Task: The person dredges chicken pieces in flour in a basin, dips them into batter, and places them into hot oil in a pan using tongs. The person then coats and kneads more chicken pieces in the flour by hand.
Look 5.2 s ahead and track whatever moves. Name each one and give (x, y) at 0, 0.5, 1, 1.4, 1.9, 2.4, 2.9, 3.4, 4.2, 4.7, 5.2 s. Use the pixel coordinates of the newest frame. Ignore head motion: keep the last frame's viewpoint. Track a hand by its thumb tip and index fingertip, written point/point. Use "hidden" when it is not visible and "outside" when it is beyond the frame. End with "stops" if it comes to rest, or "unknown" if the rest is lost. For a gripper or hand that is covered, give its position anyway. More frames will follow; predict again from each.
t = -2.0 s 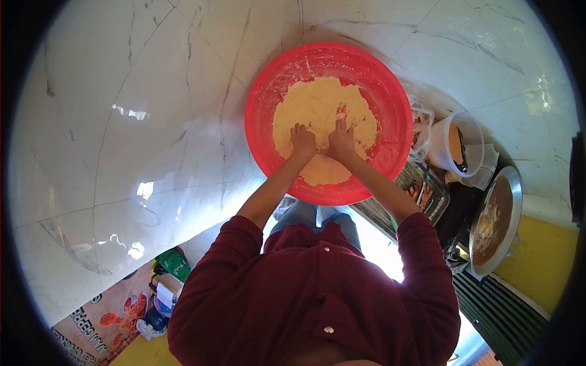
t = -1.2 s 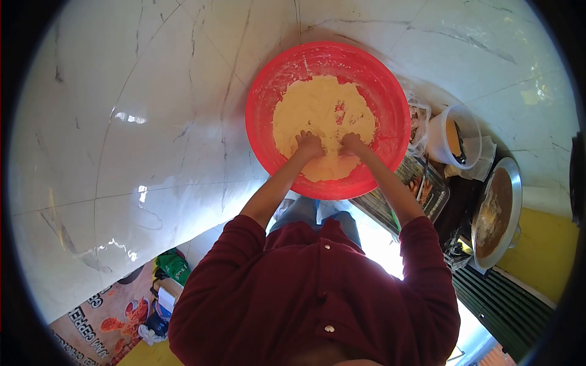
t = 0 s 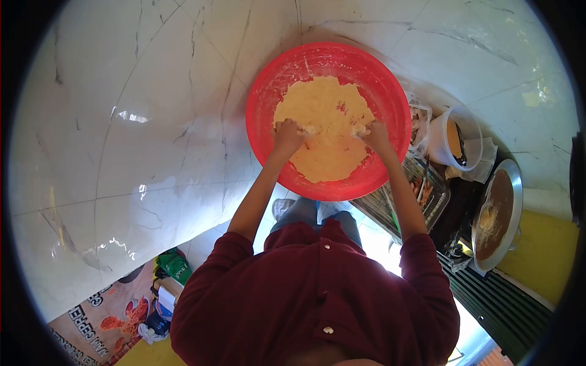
black tongs: (460, 145) (460, 145) (460, 145) (460, 145) (460, 145) (460, 145) (460, 145) (460, 145) (480, 152) (443, 165) (415, 175)
left hand: (307, 136)/(300, 132) (307, 133)/(298, 122) (312, 135)/(306, 123) (308, 130)/(300, 122) (308, 134)/(299, 125) (322, 141)/(317, 137) (348, 154)/(343, 152) (432, 146)/(426, 138) (468, 154)/(464, 156) (463, 180)/(455, 169) (421, 177)/(414, 162)
right hand: (359, 135)/(364, 133) (344, 133)/(351, 124) (329, 127)/(345, 123) (340, 131)/(350, 122) (351, 134)/(361, 129) (354, 143)/(360, 135) (365, 160)/(368, 156) (461, 153)/(468, 148) (481, 171)/(487, 167) (440, 193)/(444, 185) (435, 184)/(413, 190)

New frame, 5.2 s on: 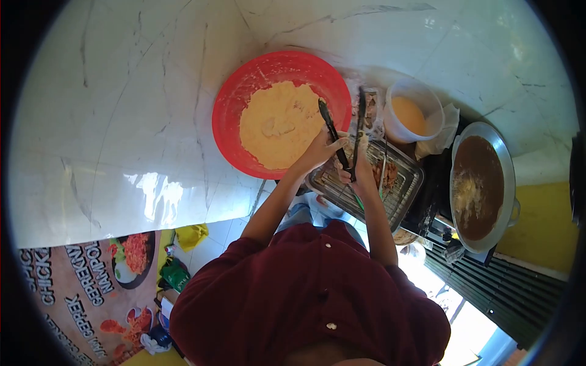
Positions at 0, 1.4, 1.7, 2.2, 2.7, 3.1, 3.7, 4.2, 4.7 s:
black tongs: (346, 141) (282, 129) (279, 129) (285, 114) (298, 110) (333, 131) (317, 137) (318, 117) (317, 117)
floured chicken piece: hidden hidden hidden hidden (264, 93) (297, 99) (296, 138) (298, 130) (294, 131)
left hand: (346, 138)/(342, 129) (239, 140)/(238, 136) stops
right hand: (362, 142)/(341, 152) (294, 135)/(287, 120) (292, 135)/(284, 122) (289, 118)/(293, 118) (301, 110)/(302, 117) (344, 137)/(337, 140) (323, 147)/(328, 137) (329, 119)/(326, 109) (329, 118)/(326, 106)

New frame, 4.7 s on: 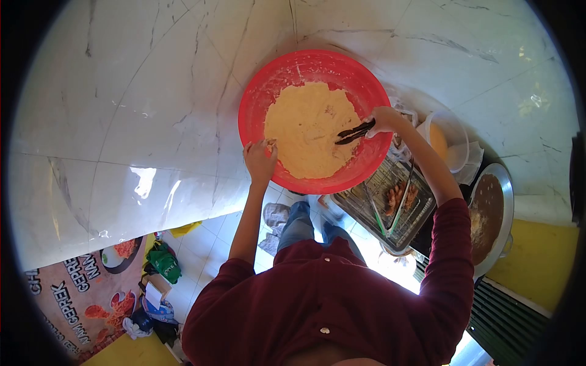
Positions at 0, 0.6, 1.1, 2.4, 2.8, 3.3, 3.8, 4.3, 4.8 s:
black tongs: (355, 132) (343, 141) (370, 143) (456, 158) (462, 150) (437, 145) (454, 137) (441, 143) (459, 148)
floured chicken piece: (331, 143) (323, 152) (340, 140) (461, 141) (469, 150) (460, 139) (452, 127) (456, 131) (460, 135)
left hand: (273, 146)/(272, 141) (274, 146)/(273, 142) (274, 147)/(273, 142) (360, 157)/(358, 147) (412, 147)/(414, 132) (410, 148)/(405, 133) stops
right hand: (372, 138)/(368, 123) (359, 147)/(357, 134) (383, 164)/(384, 161) (451, 183)/(446, 181) (459, 160)/(464, 162) (438, 154)/(443, 152) (454, 147)/(454, 159) (441, 149)/(447, 154) (455, 158)/(459, 162)

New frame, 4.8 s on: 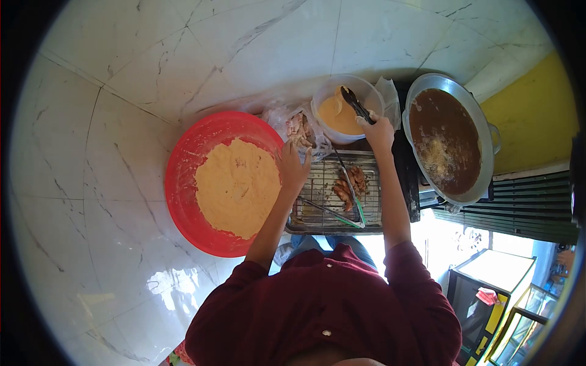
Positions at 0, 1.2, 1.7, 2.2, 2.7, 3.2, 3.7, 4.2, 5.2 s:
black tongs: (357, 106) (368, 126) (367, 127) (257, 156) (212, 195) (219, 171) (241, 190) (233, 183) (243, 197)
floured chicken piece: (337, 102) (349, 104) (345, 105) (233, 141) (210, 200) (218, 182) stops
left hand: (309, 151)/(294, 141) (308, 152)/(295, 141) (302, 152)/(293, 142) (212, 237)/(207, 229) stops
right hand: (359, 120)/(370, 117) (367, 146)/(370, 143) (372, 146)/(369, 145) (278, 169)/(275, 166) (220, 197)/(223, 191) (233, 174)/(228, 161) (258, 188)/(241, 180) (252, 181)/(236, 173) (254, 199)/(255, 189)

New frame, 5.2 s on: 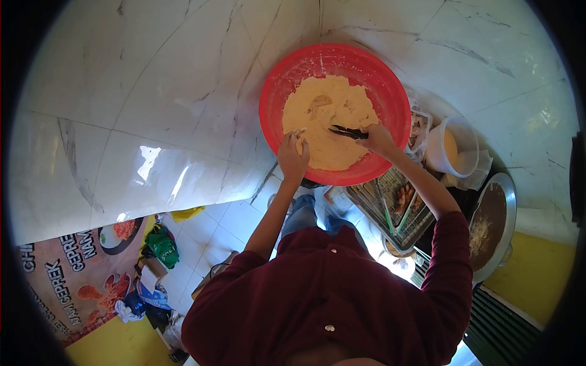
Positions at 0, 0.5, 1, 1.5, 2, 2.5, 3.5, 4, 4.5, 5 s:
black tongs: (350, 133) (362, 129) (356, 117) (338, 119) (353, 119) (383, 129) (457, 162) (464, 154) (456, 145) (457, 152)
floured chicken piece: (331, 126) (341, 116) (339, 111) (332, 112) (343, 107) (366, 98) (458, 135) (469, 150) (471, 148) (474, 146)
right hand: (359, 143)/(364, 136) (369, 141)/(375, 136) (360, 128)/(369, 129) (341, 133)/(352, 120) (354, 133)/(362, 128) (394, 144)/(386, 144) (456, 184)/(449, 181) (460, 163)/(463, 164) (456, 152)/(457, 159) (455, 156)/(460, 161)

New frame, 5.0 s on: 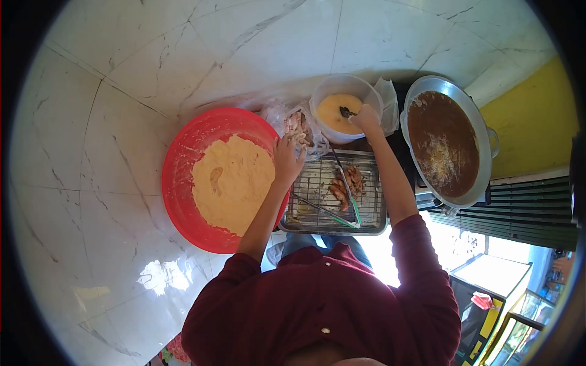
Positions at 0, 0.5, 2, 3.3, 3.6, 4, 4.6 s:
black tongs: (348, 113) (357, 112) (251, 178) (359, 106) (338, 106) stops
floured chicken piece: (346, 100) (343, 97) (221, 198) (230, 209) stops
right hand: (350, 117)/(360, 115) (359, 131)/(365, 132) (256, 193)/(257, 193) (352, 128)/(362, 110) (325, 132)/(336, 127) (253, 188)/(258, 183) (237, 206)/(230, 200)

